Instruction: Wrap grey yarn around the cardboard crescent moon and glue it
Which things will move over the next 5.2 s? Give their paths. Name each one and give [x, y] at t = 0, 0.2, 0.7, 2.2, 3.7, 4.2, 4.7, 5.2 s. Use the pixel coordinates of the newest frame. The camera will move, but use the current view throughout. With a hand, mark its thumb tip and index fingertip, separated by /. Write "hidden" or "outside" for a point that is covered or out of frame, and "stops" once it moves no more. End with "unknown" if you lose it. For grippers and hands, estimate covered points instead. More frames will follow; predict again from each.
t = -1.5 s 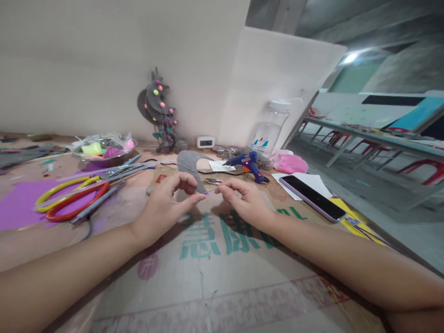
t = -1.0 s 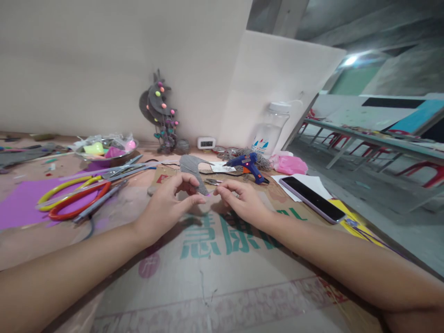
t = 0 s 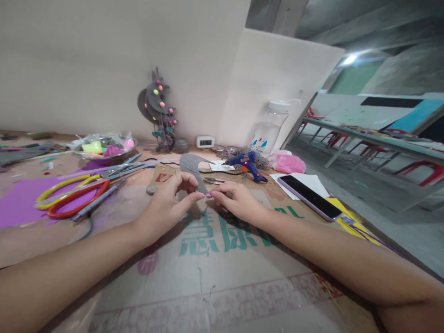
grey yarn-wrapped crescent moon: [190, 166] [191, 166] [196, 170] [194, 168] [199, 170] [198, 172] [181, 170] [176, 167]
left hand: [201, 193]/[195, 187] [196, 187]/[197, 187] [201, 194]/[200, 197] [197, 180]/[194, 193] [200, 185]/[197, 196] [204, 193]/[203, 204] [199, 182]/[196, 203] [195, 178]/[190, 196]
right hand: [213, 192]/[212, 204] [213, 192]/[206, 189] [211, 189]/[206, 193] [210, 195]/[204, 189] [214, 187]/[211, 191] [204, 192]/[201, 180] [208, 194]/[200, 188] [216, 198]/[220, 198]

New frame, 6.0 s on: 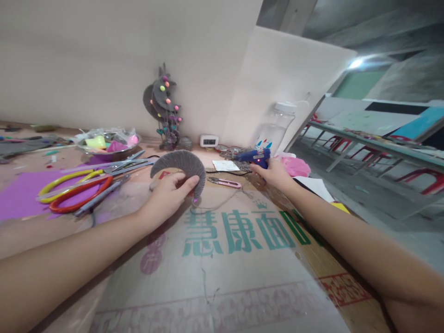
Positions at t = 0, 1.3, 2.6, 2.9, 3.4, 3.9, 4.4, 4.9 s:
grey yarn-wrapped crescent moon: [182, 161] [177, 157] [185, 161] [193, 167] [190, 174] [196, 170] [200, 168] [199, 173]
blue hot glue gun: [255, 157] [238, 198] [254, 164] stops
left hand: [198, 178]/[189, 195] [197, 176]/[190, 186] [196, 177]/[188, 190] [202, 183]/[203, 191] [205, 187]/[209, 191] [208, 191]/[210, 186] [202, 182]/[200, 194] [202, 182]/[198, 194]
right hand: [251, 165]/[254, 169] [229, 209]/[232, 206] [257, 156]/[266, 147] [234, 175]/[227, 169] [206, 196]/[203, 189] [212, 183]/[215, 189] [226, 172]/[221, 171] [230, 177]/[221, 175]

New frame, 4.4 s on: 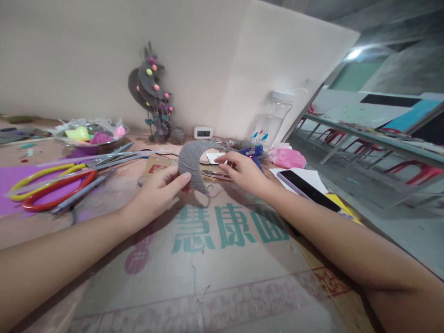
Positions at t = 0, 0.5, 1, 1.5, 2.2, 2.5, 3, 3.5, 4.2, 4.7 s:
grey yarn-wrapped crescent moon: [190, 159] [190, 165] [187, 160] [190, 163] [192, 167] stops
small pink thread snips: [216, 175] [219, 173] [221, 185] [214, 188] stops
right hand: [220, 164]/[215, 163] [224, 170]/[215, 167] [228, 189]/[216, 170] [223, 192]/[213, 181] stops

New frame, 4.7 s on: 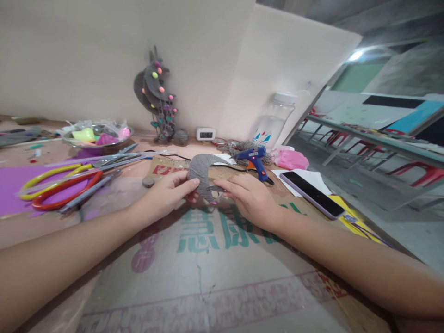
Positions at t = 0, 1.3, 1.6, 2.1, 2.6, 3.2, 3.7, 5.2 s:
grey yarn-wrapped crescent moon: [199, 168] [216, 168] [200, 181] [191, 168] stops
small pink thread snips: [219, 189] [231, 181] [226, 189] [224, 185] [223, 186] [231, 172] [224, 185] [221, 191]
left hand: [203, 181]/[202, 187] [211, 197]/[212, 193] [213, 201]/[214, 187] [209, 189]/[200, 199] [209, 189]/[200, 206] [205, 187]/[198, 204] [202, 190]/[191, 205] [202, 193]/[194, 207]
right hand: [228, 192]/[217, 183] [219, 184]/[226, 195] [211, 190]/[209, 199] [210, 192]/[206, 194] [210, 189]/[215, 200] [229, 178]/[218, 171] [225, 190]/[221, 181] [224, 195]/[219, 188]

